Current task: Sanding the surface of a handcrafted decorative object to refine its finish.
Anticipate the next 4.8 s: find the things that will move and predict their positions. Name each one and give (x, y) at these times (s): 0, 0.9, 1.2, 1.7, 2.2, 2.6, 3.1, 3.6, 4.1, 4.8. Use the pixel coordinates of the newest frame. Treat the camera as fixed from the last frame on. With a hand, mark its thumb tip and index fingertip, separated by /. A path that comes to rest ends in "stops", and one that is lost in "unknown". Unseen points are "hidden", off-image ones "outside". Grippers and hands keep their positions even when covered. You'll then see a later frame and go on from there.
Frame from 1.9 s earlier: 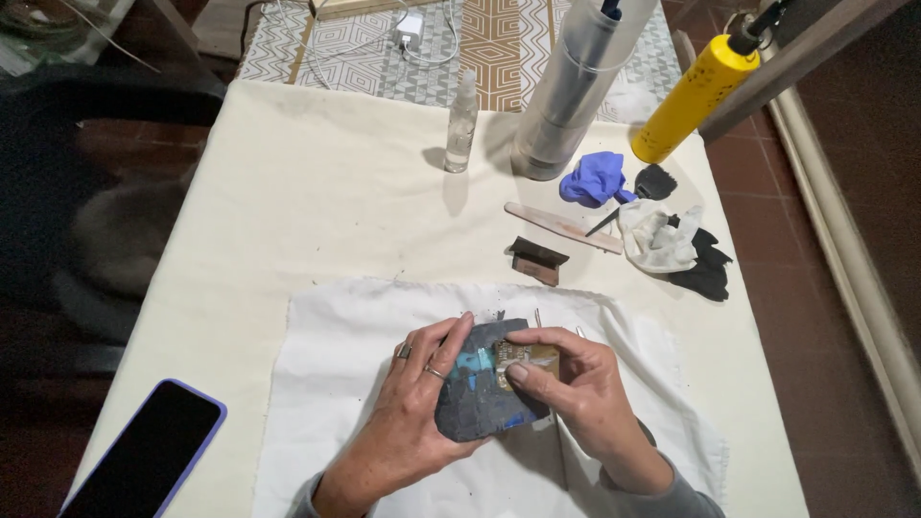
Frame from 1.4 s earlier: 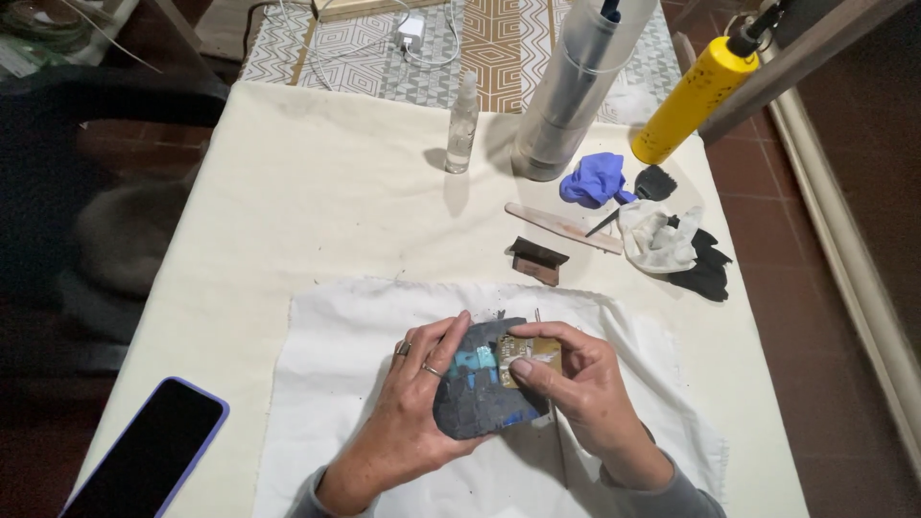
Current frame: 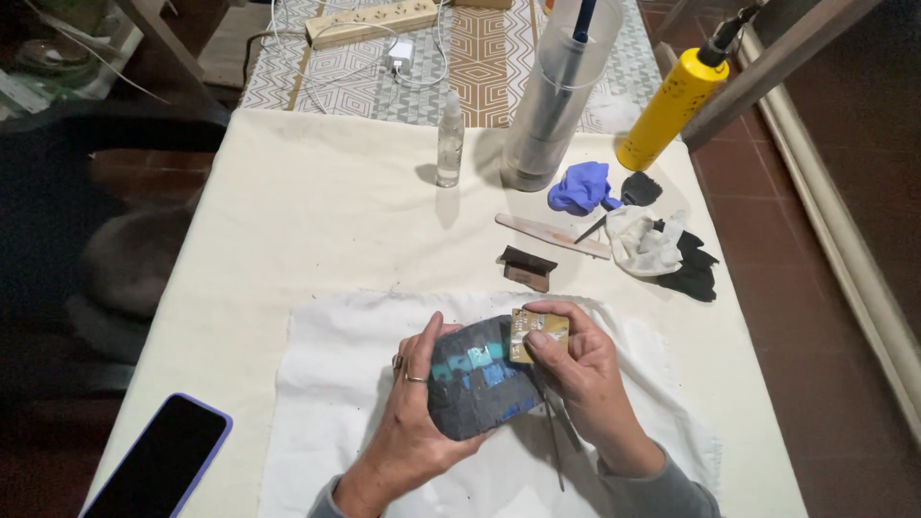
small gold card piece: (540, 337) (538, 340) (531, 347) (532, 350) (530, 350) (528, 361) (531, 350) (526, 354) (534, 363) (536, 360)
left hand: (494, 426)/(439, 314) (479, 430)/(435, 318) (479, 443)/(459, 326) (473, 441)/(459, 325) stops
right hand: (532, 337)/(525, 307) (538, 344)/(529, 309) (521, 356)/(521, 318) (518, 363)/(528, 324) (516, 363)/(525, 328) (513, 373)/(517, 339) (517, 362)/(522, 325) (513, 364)/(516, 330) (515, 369)/(531, 340) (516, 364)/(533, 336)

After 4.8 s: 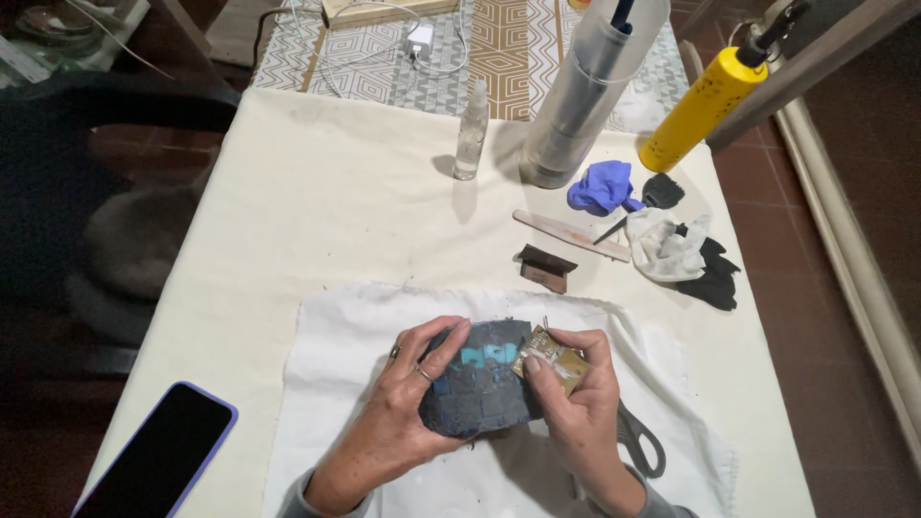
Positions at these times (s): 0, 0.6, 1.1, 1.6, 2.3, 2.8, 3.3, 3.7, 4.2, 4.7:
small gold card piece: (551, 360) (546, 360) (529, 358) (535, 354) (531, 358) (532, 354) (533, 351) (527, 361) stops
right hand: (531, 364)/(549, 336) (526, 364)/(542, 333) (518, 368)/(519, 333) (525, 363)/(525, 329) (520, 368)/(522, 333) (520, 364)/(520, 330) (522, 361)/(523, 326) (518, 373)/(516, 336) stops

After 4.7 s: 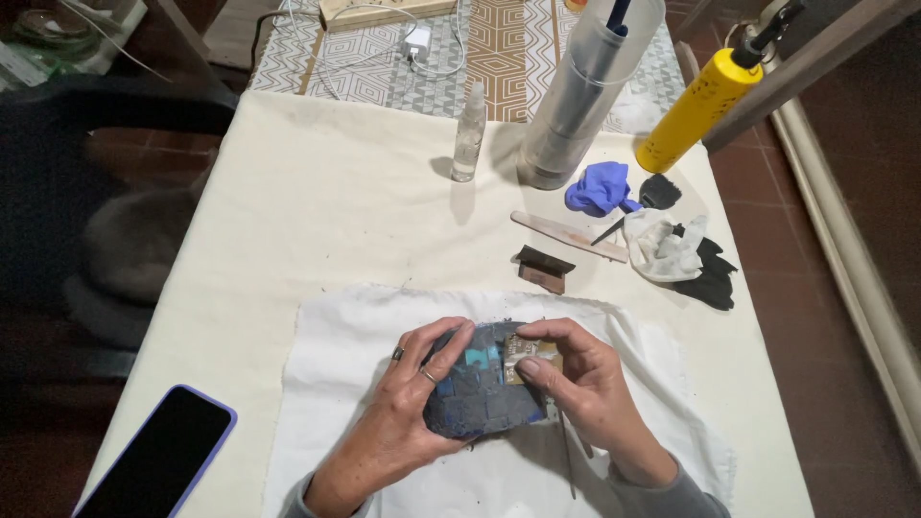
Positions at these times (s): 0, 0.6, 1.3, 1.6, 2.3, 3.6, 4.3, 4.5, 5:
dark gray pot with blue mosaic tiles: (484, 381) (483, 378) (488, 385) (486, 387) (489, 385) (472, 362) (498, 388) (491, 388) (489, 389)
small gold card piece: (532, 360) (533, 355) (531, 347) (541, 341) (546, 337) (623, 306) (575, 317) (546, 334) (535, 352)
left hand: (484, 444)/(480, 323) (485, 443)/(475, 322) (492, 442)/(490, 331) (488, 444)/(488, 330) (493, 443)/(487, 330) (466, 408)/(482, 306) (511, 442)/(477, 325) (504, 435)/(463, 323) (502, 440)/(471, 327)
right hand: (523, 369)/(518, 333) (522, 365)/(520, 328) (523, 362)/(526, 325) (529, 352)/(535, 313) (531, 349)/(542, 312) (613, 312)/(632, 285) (566, 333)/(578, 291) (540, 346)/(540, 302) (527, 367)/(524, 324)

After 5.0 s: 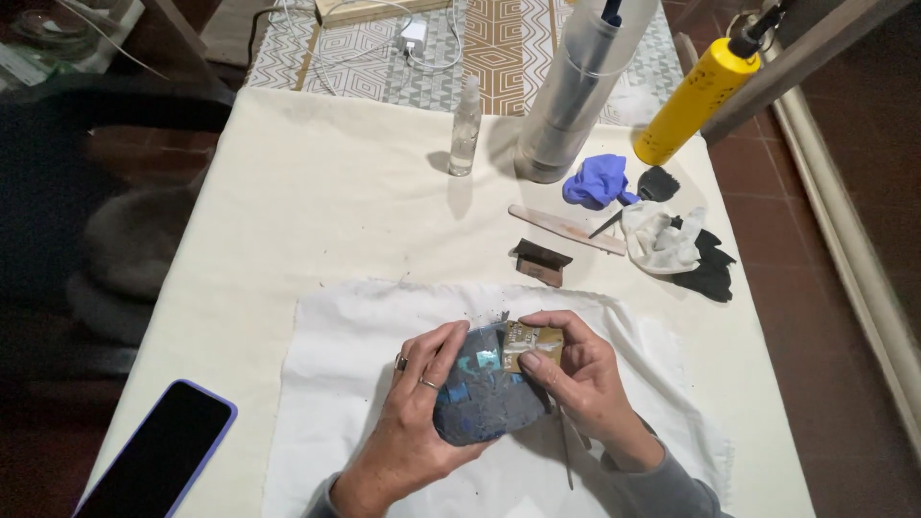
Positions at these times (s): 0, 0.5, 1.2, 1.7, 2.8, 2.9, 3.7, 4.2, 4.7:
small gold card piece: (532, 348) (537, 346) (537, 349) (532, 349) (530, 358) (528, 360) (525, 356) (522, 365) (519, 365)
right hand: (525, 363)/(522, 320) (529, 359)/(525, 320) (532, 360)/(531, 322) (523, 364)/(524, 322) (516, 375)/(522, 336) (516, 377)/(520, 339) (514, 372)/(515, 329) (514, 378)/(508, 344) (511, 376)/(506, 338)

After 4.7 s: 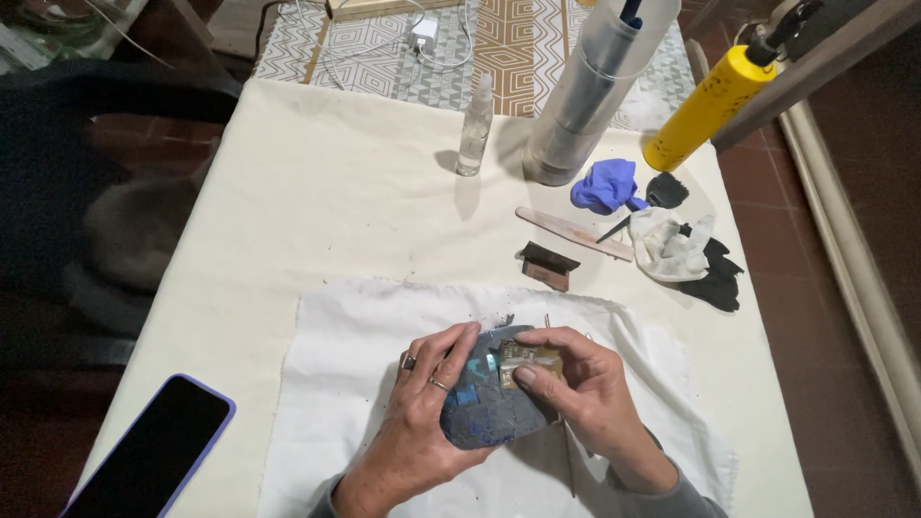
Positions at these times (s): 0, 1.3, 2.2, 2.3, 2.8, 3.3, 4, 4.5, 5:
dark gray pot with blue mosaic tiles: (495, 387) (507, 370) (503, 383) stops
small gold card piece: (530, 366) (596, 322) (553, 358) (550, 362) (555, 352) (555, 350) (554, 356) (555, 353) (543, 364)
left hand: (504, 438)/(479, 326) (515, 418)/(511, 316) (513, 432)/(482, 327) stops
right hand: (521, 377)/(516, 338) (593, 330)/(589, 292) (538, 364)/(536, 334) (535, 367)/(532, 337) (545, 352)/(539, 325) (544, 354)/(541, 322) (542, 359)/(536, 328) (542, 357)/(539, 325) (528, 373)/(525, 338)

